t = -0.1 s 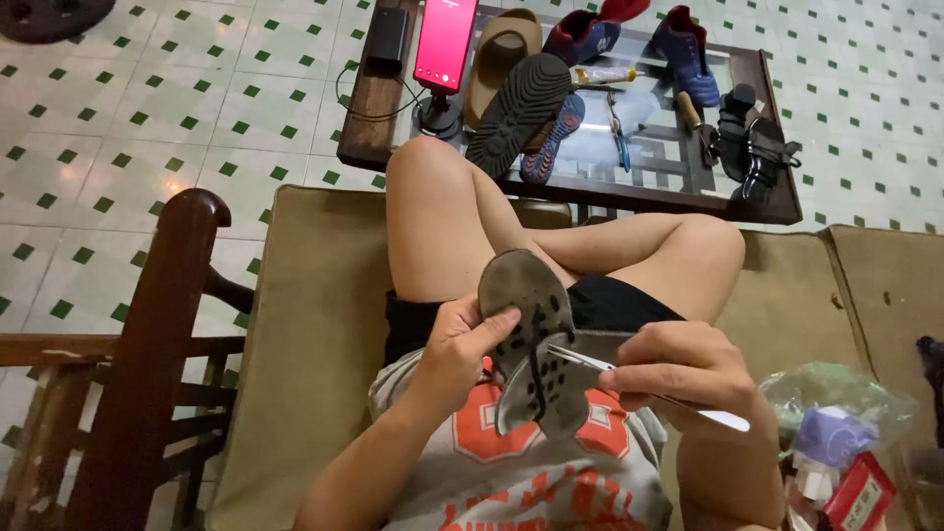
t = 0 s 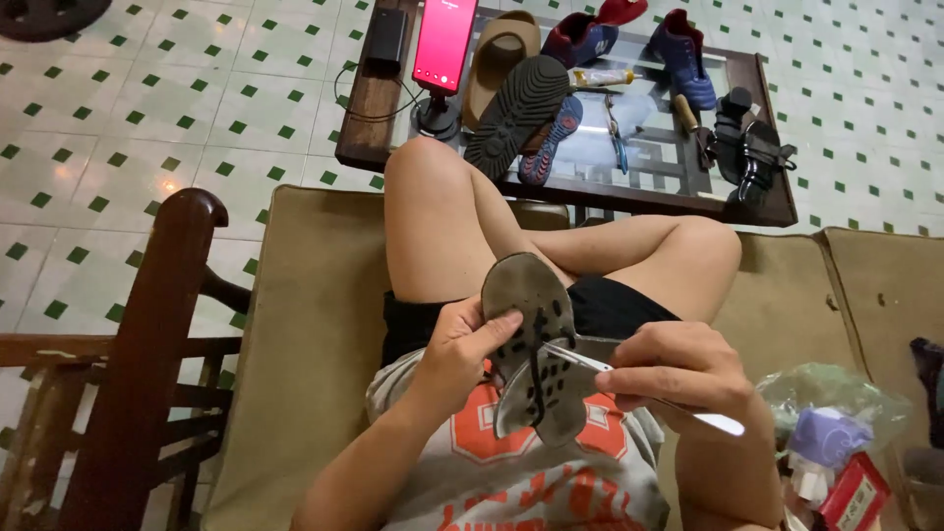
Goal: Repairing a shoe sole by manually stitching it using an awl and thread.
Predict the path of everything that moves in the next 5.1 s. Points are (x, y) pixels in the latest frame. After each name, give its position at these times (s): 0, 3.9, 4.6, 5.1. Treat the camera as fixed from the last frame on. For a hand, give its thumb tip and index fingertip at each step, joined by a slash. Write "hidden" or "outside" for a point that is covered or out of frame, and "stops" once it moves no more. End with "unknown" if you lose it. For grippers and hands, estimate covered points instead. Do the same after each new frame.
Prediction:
grey perforated shoe piece: (528, 330) (533, 306) (558, 340) (558, 345)
metal tweezers: (643, 388) hidden (655, 402) (660, 414)
black lace cord: (534, 372) (720, 382) (610, 409) (608, 406)
left hand: (518, 314)/(518, 331) (524, 298)/(523, 311) (542, 341)/(549, 347) (542, 347)/(554, 347)
right hand: (613, 401)/(599, 389) (790, 410)/(788, 313) (632, 376)/(604, 361) (629, 386)/(613, 372)

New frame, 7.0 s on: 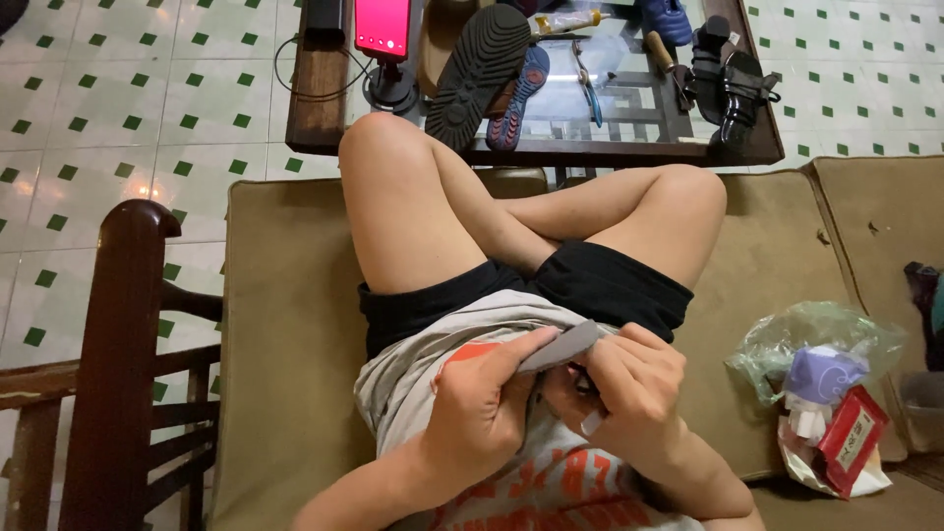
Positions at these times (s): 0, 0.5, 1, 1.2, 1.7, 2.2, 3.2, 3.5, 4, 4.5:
grey perforated shoe piece: (558, 350) (544, 377) (538, 384) (534, 384) (533, 386) (536, 394) (541, 399) stops
metal tweezers: (594, 416) (721, 378) (686, 384) (646, 385) (619, 376) (613, 373) (618, 383) stops
black lace cord: (583, 383) (623, 401) (621, 401) (598, 418) (602, 427) (601, 430) (549, 365) (547, 365) (556, 361) (564, 352)
left hand: (528, 361)/(550, 329) (518, 386)/(530, 368) (513, 385)/(515, 376) (508, 385)/(511, 376) (507, 388)/(512, 379) (509, 388)/(515, 384) (517, 391)/(521, 387) stops
right hand: (567, 352)/(588, 381) (741, 352)/(669, 356) (691, 408)/(662, 376) (664, 397)/(620, 371) (634, 381)/(597, 369) (637, 375)/(597, 364) (638, 386)/(610, 379) stops

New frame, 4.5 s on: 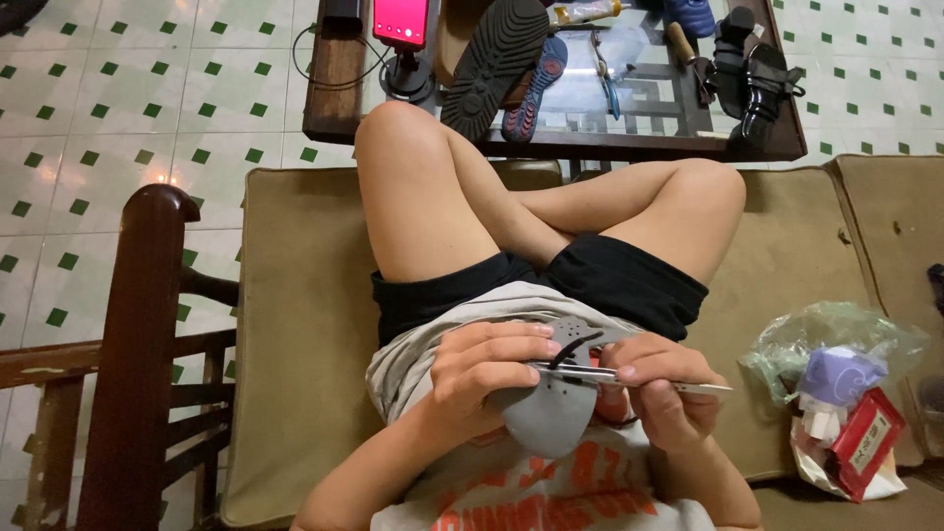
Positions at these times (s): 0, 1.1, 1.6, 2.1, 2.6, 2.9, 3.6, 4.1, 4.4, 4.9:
metal tweezers: (631, 378) (658, 370) (642, 379) (642, 378) (663, 370) (637, 380) (641, 384) (660, 375) (642, 382) (648, 376)
black lace cord: (577, 342) (608, 321) (589, 333) (583, 321) (598, 333) (590, 333) (595, 327) (600, 322) (578, 310) (572, 338)
right hand: (657, 381)/(627, 376) (679, 377)/(648, 370) (669, 383)/(639, 376) (671, 380)/(639, 376) (678, 372)/(655, 371) (659, 384)/(635, 381) (665, 388)/(641, 382) (678, 381)/(660, 375) (662, 387)/(640, 382) (673, 379)/(653, 375)

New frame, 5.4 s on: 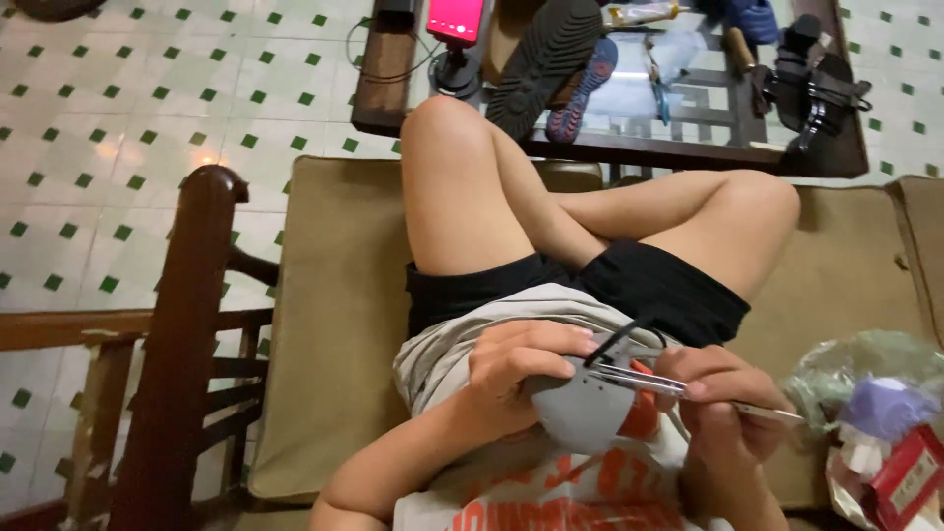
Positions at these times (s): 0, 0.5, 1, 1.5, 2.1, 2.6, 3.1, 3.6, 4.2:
grey perforated shoe piece: (587, 392) (597, 388) (605, 388) (604, 389) (599, 387) (603, 386) (601, 386) (598, 386) (566, 355)
metal tweezers: (693, 391) (691, 388) (714, 381) (723, 375) (689, 383) (685, 378) (705, 374) (690, 380) (799, 362)
black lace cord: (619, 332) (622, 328) (644, 329) (647, 329) (629, 327) (628, 328) (629, 330) (637, 348) (614, 309)
left hand: (578, 381)/(570, 370) (583, 371)/(575, 365) (596, 377)/(584, 366) (593, 368)/(581, 365) (586, 367)/(577, 364) (588, 367)/(578, 364) (584, 364)/(577, 366) (588, 366)/(577, 364) (566, 340)/(547, 334)
right hand: (721, 406)/(692, 395) (715, 399)/(690, 391) (734, 387)/(711, 381) (747, 385)/(717, 378) (718, 390)/(690, 386) (716, 386)/(691, 375) (725, 381)/(704, 371) (712, 387)/(687, 380) (830, 374)/(811, 363)

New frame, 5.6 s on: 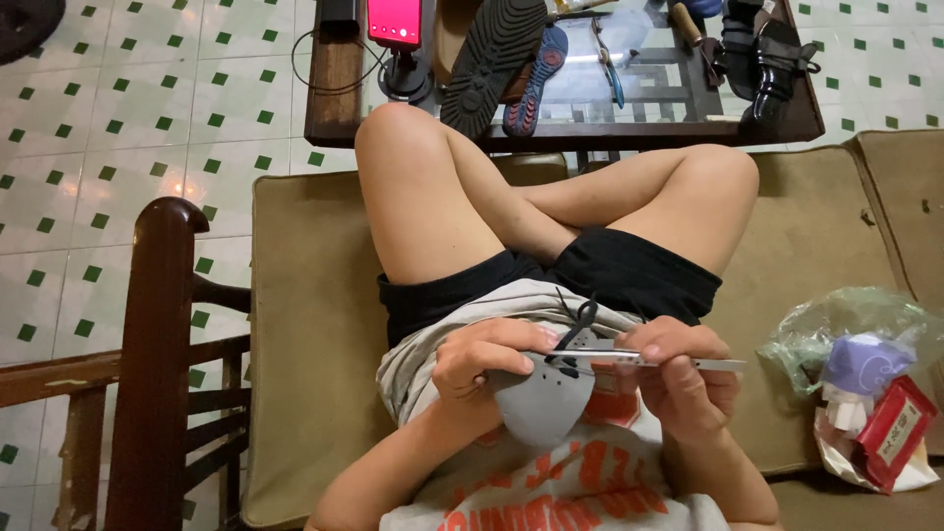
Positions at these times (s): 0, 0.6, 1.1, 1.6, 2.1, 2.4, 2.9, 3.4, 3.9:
grey perforated shoe piece: (547, 385) (543, 382) (551, 389) (551, 388) (554, 388) (551, 388) (547, 385) (545, 354) (555, 351)
metal tweezers: (646, 358) (643, 361) (650, 371) (654, 362) (655, 363) (640, 371) (643, 363) (639, 338) (650, 323)
left hand: (539, 364)/(527, 367) (532, 366)/(525, 365) (527, 381)/(526, 379) (526, 370)/(525, 376) (529, 370)/(528, 377) (531, 376)/(526, 376) (537, 362)/(527, 365) (539, 336)/(528, 342) (549, 347)/(539, 336)
right hand: (677, 361)/(647, 360) (687, 367)/(643, 360) (703, 375)/(651, 371) (689, 366)/(655, 361) (693, 365)/(657, 361) (683, 375)/(643, 372) (685, 369)/(645, 363) (680, 334)/(643, 338) (695, 326)/(657, 323)

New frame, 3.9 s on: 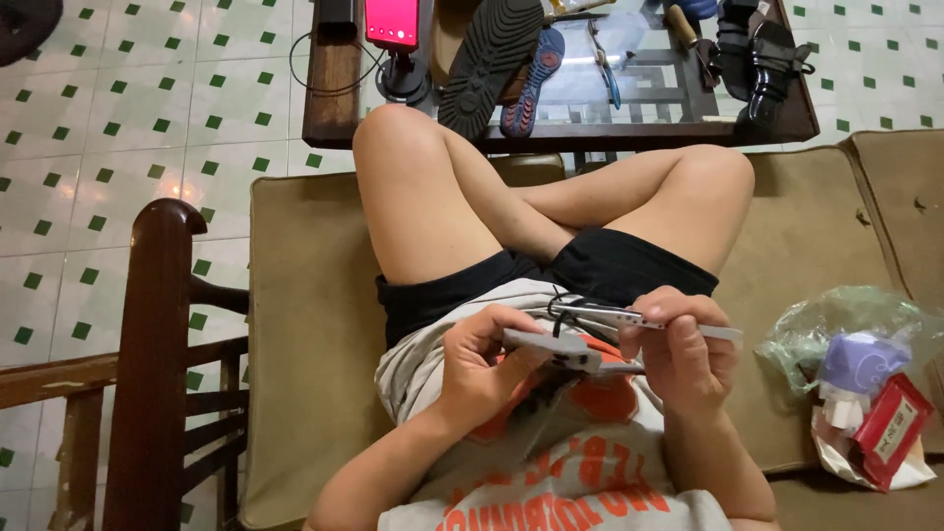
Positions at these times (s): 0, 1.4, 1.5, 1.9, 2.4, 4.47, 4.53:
grey perforated shoe piece: (552, 348) (542, 368) (542, 371) (529, 374) (529, 401) (484, 332) (500, 326)
metal tweezers: (646, 320) (648, 355) (657, 336) (772, 274) hidden hidden hidden
black lace cord: (562, 308) (566, 322) (565, 318) (531, 303) (547, 315) hidden (720, 307)
left hand: (545, 345)/(536, 333) (536, 355)/(524, 355) (537, 356)/(525, 356) (526, 362)/(507, 358) (514, 373)/(505, 373) (478, 314)/(472, 303) (498, 317)/(490, 305)
right hand: (690, 322)/(653, 320) (670, 368)/(639, 352) (688, 351)/(656, 336) (801, 285)/(776, 278) (550, 312)/(548, 261) unknown

